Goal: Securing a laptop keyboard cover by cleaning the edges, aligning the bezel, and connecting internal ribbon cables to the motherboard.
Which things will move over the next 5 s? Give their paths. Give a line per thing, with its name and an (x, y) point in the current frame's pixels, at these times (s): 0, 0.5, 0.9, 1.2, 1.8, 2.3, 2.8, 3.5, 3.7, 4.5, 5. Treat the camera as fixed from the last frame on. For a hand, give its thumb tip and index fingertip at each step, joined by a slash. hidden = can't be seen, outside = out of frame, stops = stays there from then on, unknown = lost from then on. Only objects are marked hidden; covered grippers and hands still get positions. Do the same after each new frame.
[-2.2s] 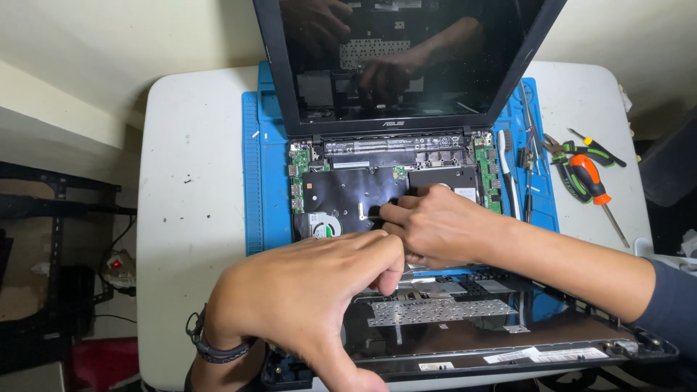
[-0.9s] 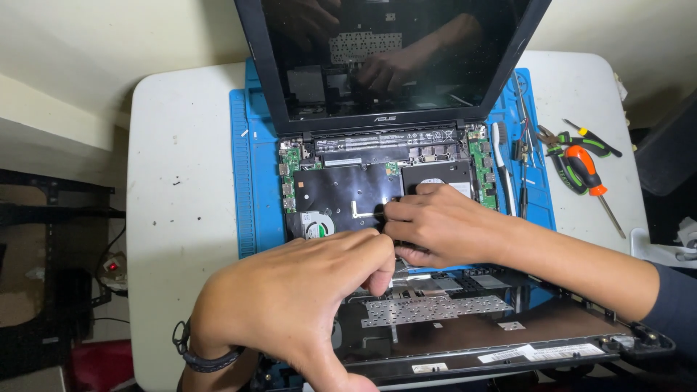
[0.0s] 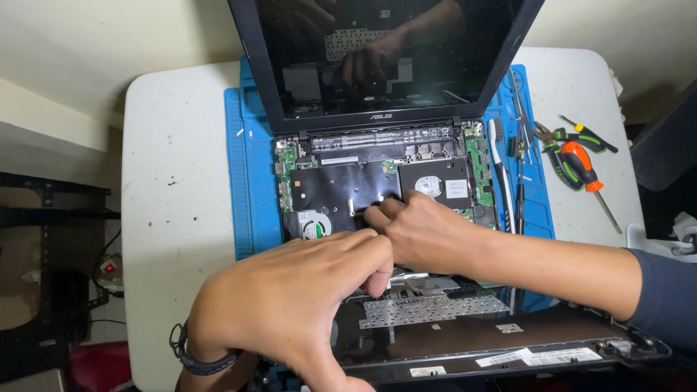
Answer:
right hand: (389, 238)/(400, 243) (387, 234)/(392, 241) (381, 239)/(399, 230) (371, 246)/(390, 236) (369, 245)/(360, 240) (367, 246)/(361, 245) (376, 252)/(391, 235) (402, 251)/(407, 251) (408, 241)/(403, 261) (411, 272)/(420, 265) (406, 262)/(430, 263)

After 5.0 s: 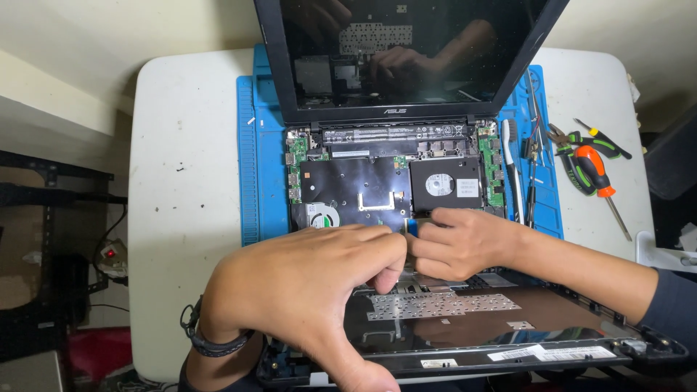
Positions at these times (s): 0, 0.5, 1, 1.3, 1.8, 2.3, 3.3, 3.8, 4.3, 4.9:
right hand: (415, 258)/(439, 259) (413, 262)/(426, 254) (413, 243)/(416, 249) (409, 249)/(421, 255) (407, 271)/(423, 262) (408, 254)/(421, 259) (411, 246)/(424, 254) (411, 268)/(424, 262) (414, 255)/(416, 261) (427, 255)/(404, 266)

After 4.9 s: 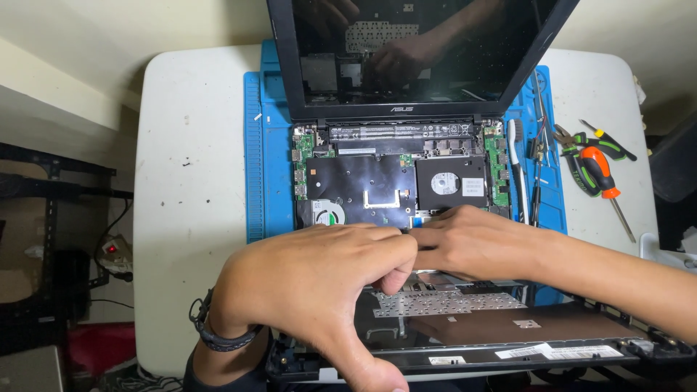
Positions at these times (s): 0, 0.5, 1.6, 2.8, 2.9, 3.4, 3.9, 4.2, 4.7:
right hand: (432, 254)/(409, 264) (422, 264)/(434, 264) (416, 254)/(427, 259) (416, 257)/(434, 264) (416, 261)/(432, 266) (421, 269)/(445, 276) (419, 269)/(442, 276) (416, 269)/(437, 275) (414, 260)/(430, 268)

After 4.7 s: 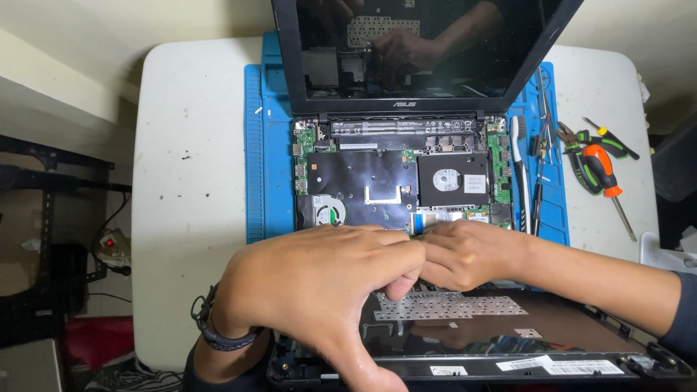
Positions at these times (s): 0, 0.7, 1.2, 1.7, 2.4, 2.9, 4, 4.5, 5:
right hand: (415, 257)/(430, 266) (414, 261)/(433, 268) (408, 256)/(427, 261) (413, 256)/(432, 267) (407, 265)/(425, 254) (409, 264)/(427, 257) (416, 254)/(433, 255) stops

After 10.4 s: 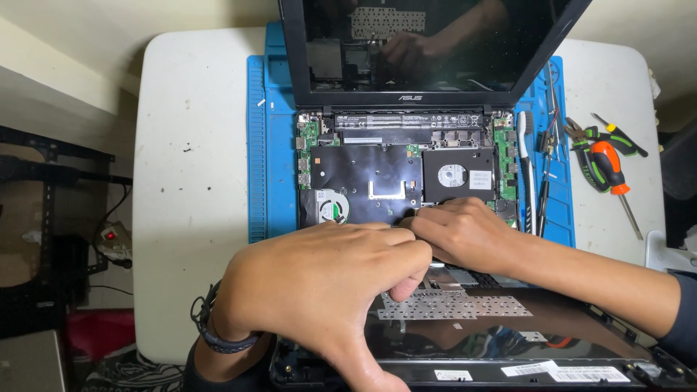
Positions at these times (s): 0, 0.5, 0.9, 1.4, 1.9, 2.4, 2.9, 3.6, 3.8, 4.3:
black laptop keyboard cover: (477, 331) (477, 332) (479, 324) stops
left hand: outside/(385, 300) outside/(389, 297) outside/(386, 291) (400, 390)/(380, 282) (400, 391)/(379, 279) (400, 391)/(379, 280) stops
right hand: (418, 227)/(426, 235) (412, 236)/(434, 244) (419, 228)/(412, 219) (422, 240)/(438, 231) (419, 252)/(428, 241) (418, 248)/(433, 246) (412, 226)/(398, 216) (437, 214)/(417, 231) (420, 227)/(421, 236) (418, 230)/(419, 237)

